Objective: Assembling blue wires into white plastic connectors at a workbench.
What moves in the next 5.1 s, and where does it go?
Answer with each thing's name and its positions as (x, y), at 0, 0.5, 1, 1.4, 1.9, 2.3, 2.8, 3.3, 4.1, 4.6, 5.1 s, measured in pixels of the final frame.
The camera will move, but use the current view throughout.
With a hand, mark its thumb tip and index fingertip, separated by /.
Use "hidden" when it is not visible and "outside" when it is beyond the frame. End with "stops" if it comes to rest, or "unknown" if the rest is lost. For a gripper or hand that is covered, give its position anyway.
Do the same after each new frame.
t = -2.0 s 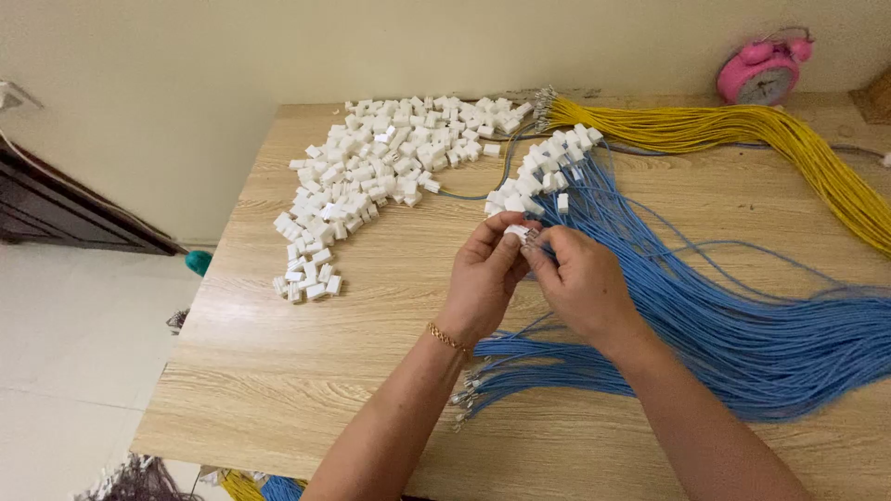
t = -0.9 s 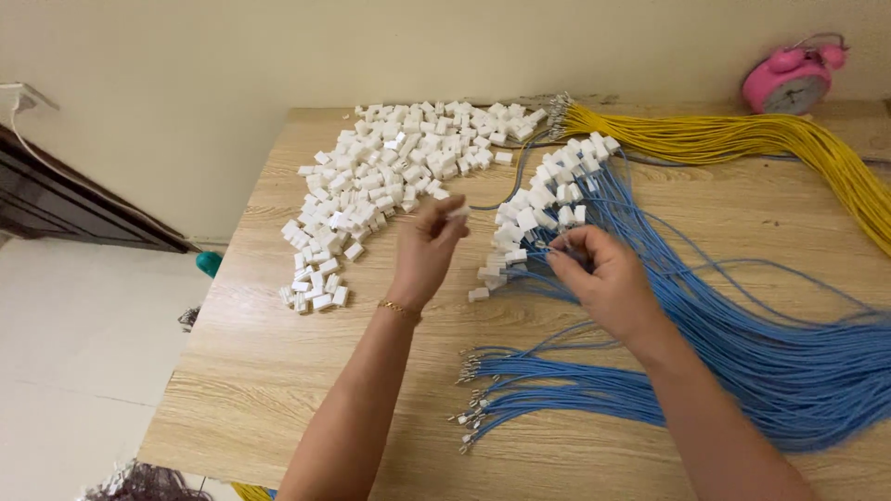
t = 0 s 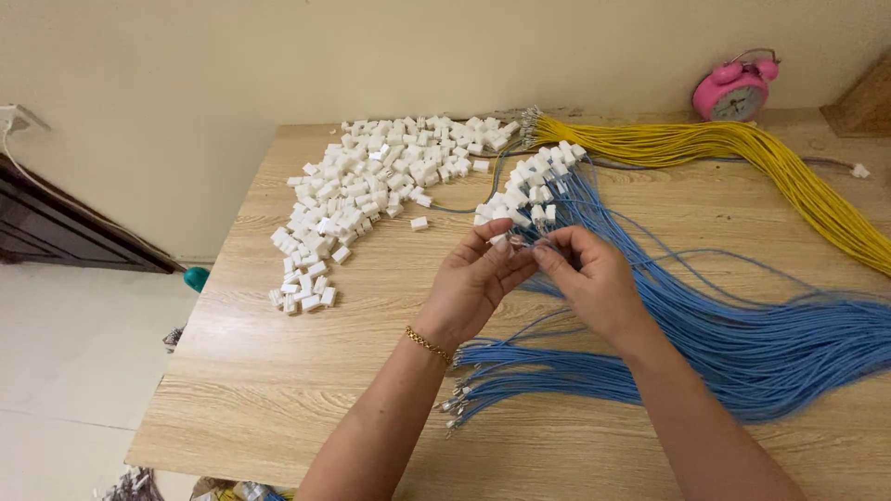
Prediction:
small bunch of blue wires: (560, 250) (556, 261) (553, 263) (549, 265) (548, 256) (569, 234) (554, 256) (562, 256) (561, 265) (550, 261) (544, 265)
white plastic connector: (498, 239) (494, 237) (497, 238) (513, 247) (515, 241) (520, 245) (520, 245) (520, 245) (520, 245) hidden hidden
white plastic connector: (419, 223) (419, 223) (419, 223) (419, 223) (419, 223) (450, 229) (491, 237) (502, 237) (506, 243) (509, 246) (511, 254)
left hand: (500, 243)/(509, 224) (478, 232)/(491, 217) (485, 235)/(495, 222) (502, 243)/(511, 233) (505, 239)/(512, 228) (421, 232)/(420, 219) (492, 246)/(497, 230) (491, 241)/(504, 228) (496, 248)/(507, 228) (502, 250)/(514, 233) (508, 257)/(519, 243)
right hand: (539, 252)/(542, 252) (532, 264)/(540, 264) (532, 266)/(542, 256) (528, 271)/(538, 258) (529, 255)/(537, 251) (555, 237)/(562, 228) (534, 257)/(538, 259) (537, 252)/(540, 253) (538, 259)/(545, 251) (528, 263)/(538, 260) (525, 267)/(534, 265)

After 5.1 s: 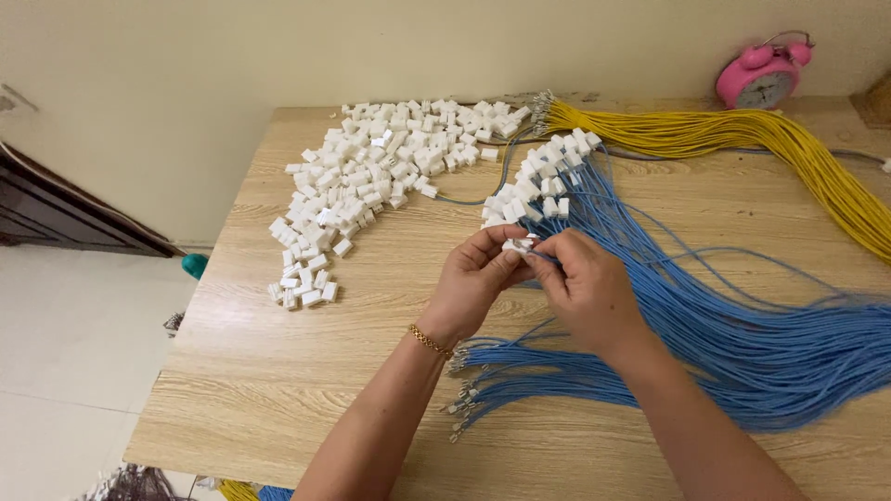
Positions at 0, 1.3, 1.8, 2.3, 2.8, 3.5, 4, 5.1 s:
small bunch of blue wires: (551, 259) (549, 241) (566, 256) (566, 256) (563, 263) (552, 270) (546, 261) (546, 259)
white plastic connector: hidden (439, 203) (442, 212) (496, 235) (504, 238) (512, 250) (520, 248) hidden
left hand: (513, 249)/(524, 235) (395, 217)/(397, 208) (433, 219)/(443, 205) (501, 248)/(501, 229) (496, 244)/(504, 229) (506, 255)/(514, 239) (512, 249)/(521, 238) (447, 220)/(453, 211)
right hand: (531, 260)/(540, 258) (541, 240)/(548, 234) (545, 256)/(547, 250) (539, 254)/(546, 249) (540, 258)/(550, 251) (529, 265)/(539, 263) (530, 262)/(542, 259) (528, 274)/(527, 259)

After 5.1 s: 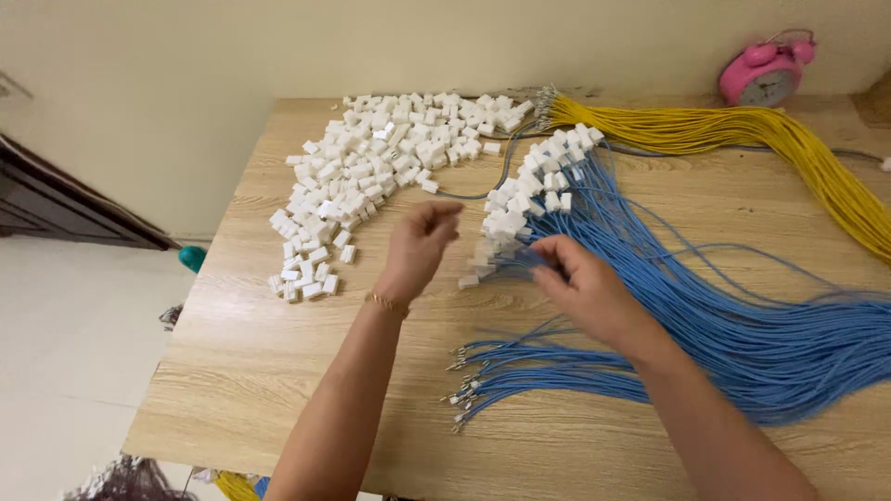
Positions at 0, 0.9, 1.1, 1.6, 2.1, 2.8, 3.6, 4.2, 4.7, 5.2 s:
small bunch of blue wires: (551, 259) (566, 256) (569, 255) (581, 255) (580, 254) (566, 268) (595, 239) (597, 246) (587, 255) (582, 261)
white plastic connector: hidden hidden hidden hidden hidden hidden hidden hidden (492, 244) (515, 248)
left hand: (452, 219)/(458, 210) (515, 248)/(523, 247) (517, 250)/(525, 245) (505, 245)/(519, 235) (494, 234)/(512, 226) (500, 232)/(516, 243) (422, 225)/(413, 219) (371, 250)/(362, 250) (482, 248)/(490, 232) (503, 248)/(510, 226)
right hand: (534, 273)/(532, 258) (540, 261)/(555, 261) (542, 254)/(547, 255) (555, 256)/(563, 254) (556, 256)/(560, 259) (543, 271)/(551, 263) (584, 236)/(581, 234) (571, 254)/(574, 249) (563, 254)/(563, 260) (557, 269)/(564, 275)

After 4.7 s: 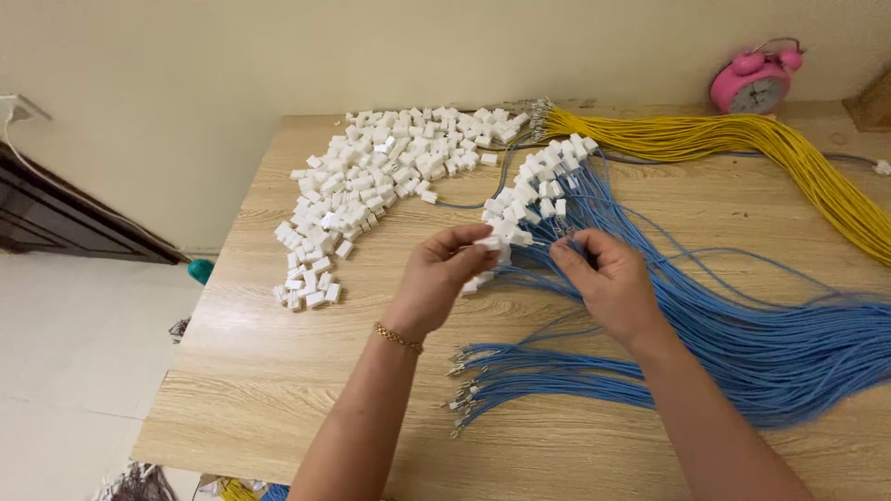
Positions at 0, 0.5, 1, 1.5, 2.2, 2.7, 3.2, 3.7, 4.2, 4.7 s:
small bunch of blue wires: (581, 252) (575, 256) (581, 258) (583, 254) (570, 265) (563, 269) (614, 237) (581, 248) (573, 251) (577, 257)
white plastic connector: (489, 244) (510, 246) (509, 248) (502, 241) (514, 252) (528, 257) (518, 242) (518, 242) (518, 242) hidden
white plastic connector: hidden hidden hidden hidden hidden hidden hidden hidden (463, 236) (509, 236)
left hand: (479, 247)/(487, 232) (499, 246)/(506, 225) (496, 246)/(507, 231) (501, 247)/(502, 229) (504, 250)/(513, 239) (515, 248)/(526, 245) (410, 245)/(393, 236) (357, 261)/(358, 253) (465, 239)/(460, 225) (493, 232)/(496, 222)
right hand: (557, 251)/(557, 257) (551, 265)/(558, 271) (557, 263)/(562, 270) (557, 257)/(561, 264) (548, 270)/(558, 274) (543, 271)/(553, 271) (590, 229)/(586, 232) (563, 255)/(569, 247) (551, 258)/(554, 264) (549, 261)/(550, 258)

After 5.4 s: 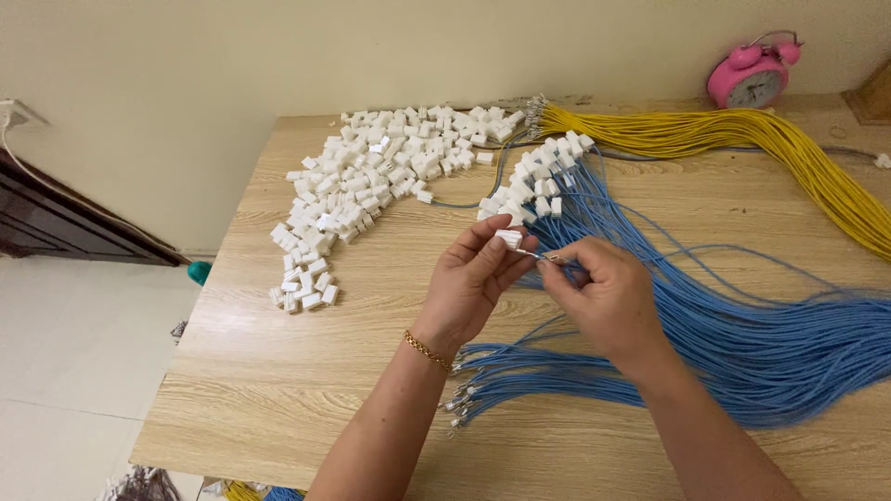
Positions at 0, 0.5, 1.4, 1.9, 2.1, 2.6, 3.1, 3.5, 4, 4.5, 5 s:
small bunch of blue wires: (565, 266) (563, 266) (550, 261) (590, 226) (580, 227) (576, 251) (573, 258) (572, 257) (561, 266) stops
handful of white plastic connectors: (303, 288) (303, 288) (303, 288) (299, 291) (340, 276) (426, 242) (418, 244) (409, 246) stops
white plastic connector: hidden hidden hidden hidden hidden hidden hidden (486, 233) (511, 245) stops
left hand: (498, 239)/(509, 220) (501, 242)/(510, 226) (512, 249)/(521, 238) (329, 290)/(267, 265) (372, 284)/(318, 250) (443, 263)/(424, 225) (451, 243)/(449, 232) (489, 235)/(492, 216) (493, 233)/(510, 236) (490, 236)/(506, 225) (492, 236)/(507, 233)
right hand: (543, 268)/(551, 266) (543, 271)/(551, 261) (528, 264)/(538, 265) (570, 221)/(566, 222) (564, 227)/(558, 230) (554, 249)/(560, 246) (547, 260)/(548, 255) (550, 258)/(553, 262) (538, 269)/(552, 274) (535, 273)/(547, 269) (533, 269)/(547, 268)

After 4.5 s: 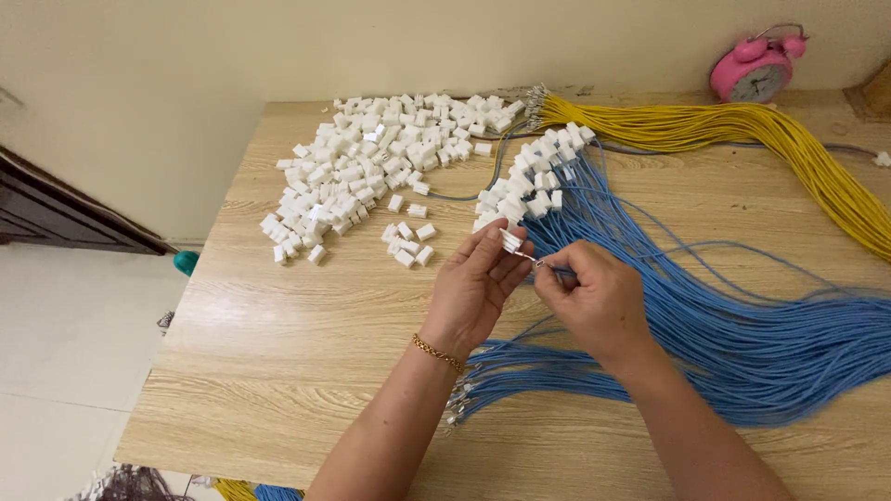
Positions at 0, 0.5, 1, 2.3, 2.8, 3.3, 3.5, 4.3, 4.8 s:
small bunch of blue wires: (560, 271) (559, 271) (547, 266) (544, 262) (549, 267) stops
white plastic connector: hidden hidden hidden hidden (482, 242) (504, 247) (499, 247) (505, 254) (516, 251)
left hand: (489, 233)/(506, 221) (491, 233)/(508, 230) (503, 236)/(514, 230) (433, 238)/(427, 235) (485, 258)/(487, 235) (491, 256)/(499, 239) (489, 254)/(499, 234) (500, 260)/(510, 244) (510, 252)/(519, 239)
right hand: (537, 272)/(549, 269) (535, 268)/(549, 267) (530, 264)/(539, 262) (527, 263)/(527, 260) (531, 269)/(533, 267) (534, 266)/(543, 262) (536, 266)/(544, 262) (529, 271)/(537, 267) (536, 265)/(542, 259)

